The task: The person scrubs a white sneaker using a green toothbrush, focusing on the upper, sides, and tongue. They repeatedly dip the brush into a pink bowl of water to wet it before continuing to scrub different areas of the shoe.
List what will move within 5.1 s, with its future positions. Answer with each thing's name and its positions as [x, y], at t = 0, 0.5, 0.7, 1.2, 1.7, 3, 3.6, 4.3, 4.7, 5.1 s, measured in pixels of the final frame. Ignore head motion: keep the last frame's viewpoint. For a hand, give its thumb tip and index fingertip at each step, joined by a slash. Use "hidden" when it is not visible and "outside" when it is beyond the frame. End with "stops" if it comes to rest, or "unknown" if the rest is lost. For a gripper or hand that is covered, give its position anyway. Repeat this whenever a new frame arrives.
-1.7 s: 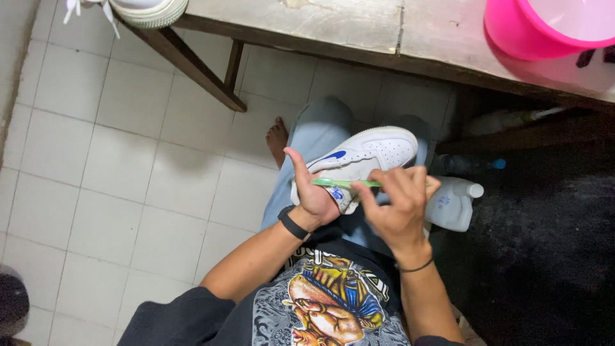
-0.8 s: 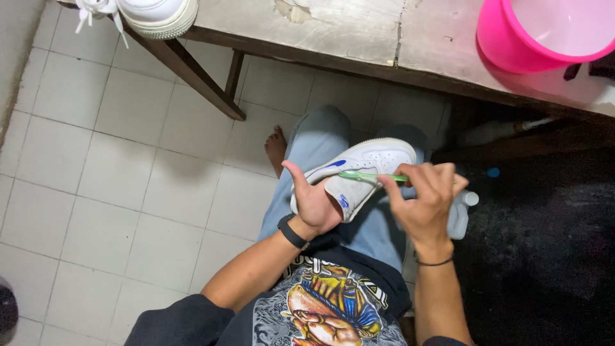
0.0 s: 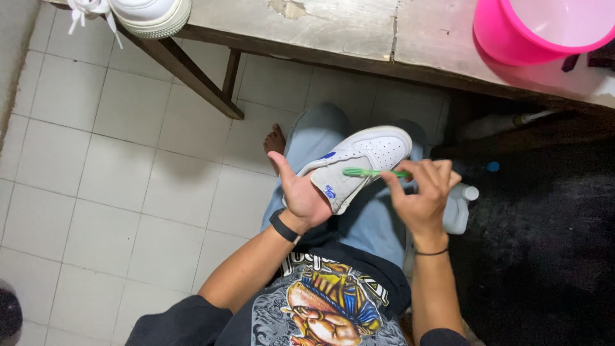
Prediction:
white sneaker with blue swoosh: [348, 167] [349, 164] [345, 152] [350, 152] [345, 151] [346, 150] [343, 152] stops
green toothbrush: [386, 174] [400, 167] [548, 126] outside hidden [382, 155] [352, 174] [367, 159] [358, 167] [364, 166]
left hand: [271, 149]/[354, 142] [270, 142]/[354, 139] [263, 131]/[344, 124] [262, 131]/[342, 117] [271, 127]/[343, 123] [275, 128]/[352, 126] [271, 132]/[346, 126] stops
right hand: [379, 175]/[397, 173] [393, 163]/[409, 166] [547, 118]/[575, 137] outside unknown

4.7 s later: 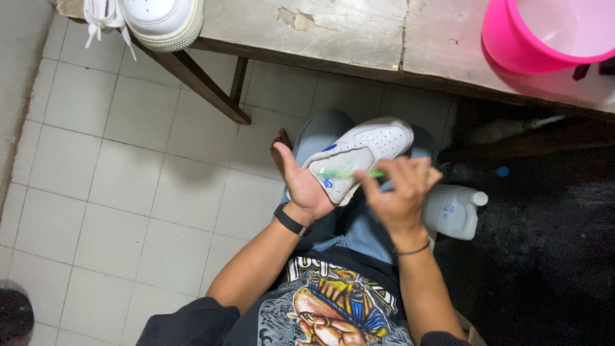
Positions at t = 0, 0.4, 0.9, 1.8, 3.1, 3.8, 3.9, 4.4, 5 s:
white sneaker with blue swoosh: [352, 160] [350, 161] [354, 167] [369, 177] [372, 177] [370, 177] [371, 177] [369, 174] [365, 168]
green toothbrush: [365, 174] [371, 172] [390, 175] [392, 191] [385, 192] [396, 183] [386, 192] [380, 194] [373, 191]
left hand: [276, 140]/[353, 132] [275, 142]/[354, 134] [283, 136]/[364, 141] [318, 134]/[397, 154] [356, 172]/[387, 165] [349, 172]/[389, 160] [347, 173]/[388, 161] [344, 174]/[381, 162] [331, 169]/[369, 153]
right hand: [354, 172]/[373, 173] [362, 171]/[383, 172] [375, 179]/[396, 175] [389, 187]/[406, 179] [382, 186]/[399, 179] [386, 184]/[404, 179] [380, 188]/[398, 184] [379, 190]/[396, 190] [367, 188]/[387, 188]

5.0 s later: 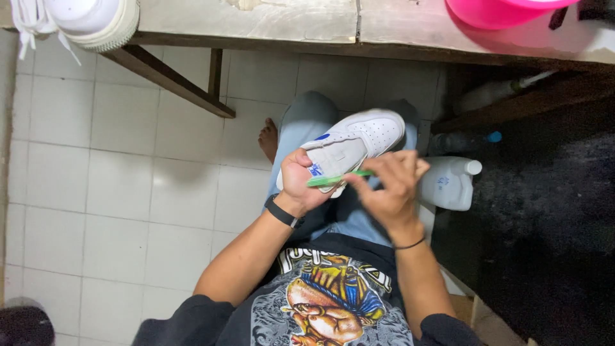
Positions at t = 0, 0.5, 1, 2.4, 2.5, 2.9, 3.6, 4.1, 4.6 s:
green toothbrush: [352, 176] [342, 178] [343, 175] [352, 166] [381, 149] [354, 165] [379, 156] [369, 164] [363, 171]
left hand: [307, 158]/[345, 136] [300, 158]/[337, 131] [298, 162]/[332, 132] [298, 162]/[334, 135] [297, 162]/[334, 135] [300, 161]/[335, 134] [295, 156]/[335, 132] [293, 158]/[332, 130] [294, 162]/[334, 132]
right hand: [345, 174]/[366, 170] [336, 174]/[357, 171] [337, 170]/[358, 169] [347, 163]/[368, 162] [362, 153]/[381, 153] [352, 159]/[371, 160] [362, 159]/[381, 157] [353, 170]/[372, 165] [353, 176]/[373, 165]

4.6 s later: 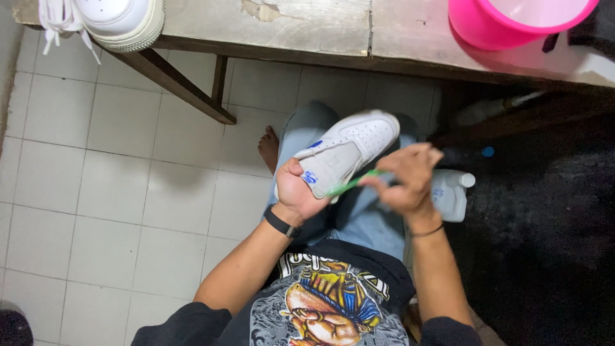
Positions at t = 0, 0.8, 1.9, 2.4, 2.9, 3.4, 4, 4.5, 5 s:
white sneaker with blue swoosh: [338, 155] [335, 153] [336, 155] [336, 156] [338, 162] [347, 171] stops
green toothbrush: [366, 178] [368, 173] [371, 166] [376, 169] [372, 173] [393, 176] [393, 168] [409, 160] [417, 144]
left hand: [300, 167]/[340, 140] [298, 169]/[334, 139] [301, 169]/[335, 139] [301, 167]/[335, 142] [306, 168]/[339, 144] [328, 166]/[363, 155] [335, 160]/[369, 150] stops
right hand: [356, 182]/[376, 173] [354, 180]/[372, 173] [357, 171]/[376, 165] [361, 175]/[378, 171] [364, 174]/[384, 168] [383, 175]/[402, 170] [386, 166]/[406, 160] [394, 160]/[413, 151] [398, 153]/[414, 143]

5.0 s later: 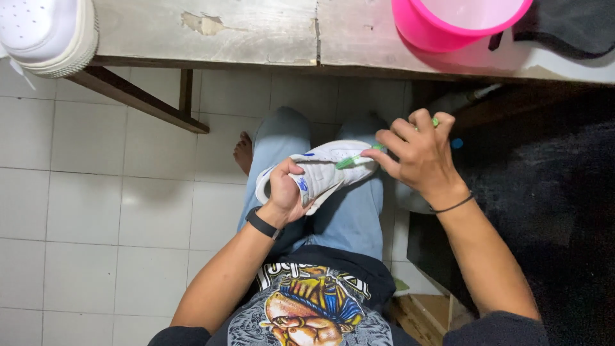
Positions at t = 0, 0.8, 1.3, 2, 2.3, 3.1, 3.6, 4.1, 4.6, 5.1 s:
white sneaker with blue swoosh: [318, 175] [319, 176] [320, 177] [322, 174] [320, 176] [303, 173] [300, 175] [298, 174] [295, 174] [303, 179]
green toothbrush: [381, 147] [382, 161] [383, 162] [381, 165] [361, 175] [330, 186] [332, 187] [328, 188] [344, 175] [384, 153]
left hand: [303, 168]/[335, 156] [303, 169]/[334, 158] [304, 172]/[335, 158] [305, 169]/[335, 158] [301, 174]/[331, 156] [231, 167]/[292, 148] [223, 174]/[289, 151] [217, 177]/[290, 148] [208, 180]/[288, 149] [211, 175]/[295, 154]
right hand: [363, 157]/[379, 146] [364, 162]/[383, 155] [368, 162]/[388, 158] [365, 166]/[385, 165] [353, 169]/[372, 170] [331, 177]/[348, 181] [330, 178]/[350, 181] [318, 183]/[339, 183] [329, 178]/[348, 181] [369, 150]/[363, 132]

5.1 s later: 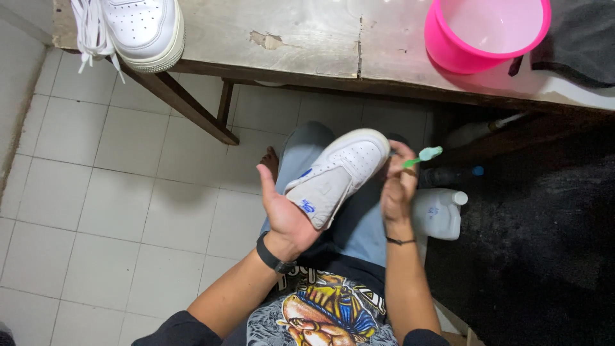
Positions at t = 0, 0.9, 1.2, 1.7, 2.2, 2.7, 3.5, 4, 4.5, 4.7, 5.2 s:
white sneaker with blue swoosh: [335, 178] [323, 206] [310, 248] [320, 257] [325, 257] [334, 248] [333, 243] [335, 247] [334, 242] stops
green toothbrush: [409, 163] [377, 150] [351, 168] [422, 181] [566, 20] [588, 9] [383, 183] [374, 201] [367, 203] [393, 181] [398, 173]
left hand: [257, 165]/[329, 156] [321, 182]/[323, 160] [326, 197]/[327, 180] [353, 202]/[351, 196] [357, 210]/[361, 215] [335, 189]/[347, 191] [355, 180]/[362, 194] [348, 176]/[354, 191] [347, 173]/[353, 187] [355, 174]/[365, 189] [358, 175]/[364, 192]
right hand: [396, 159]/[391, 144] [362, 151]/[354, 167] [333, 186]/[322, 200] [428, 193]/[417, 181] [549, 14]/[598, 14] outside [375, 183]/[395, 180] [366, 196]/[386, 188] [362, 197]/[383, 190] [381, 183]/[400, 177] [385, 176]/[405, 173]

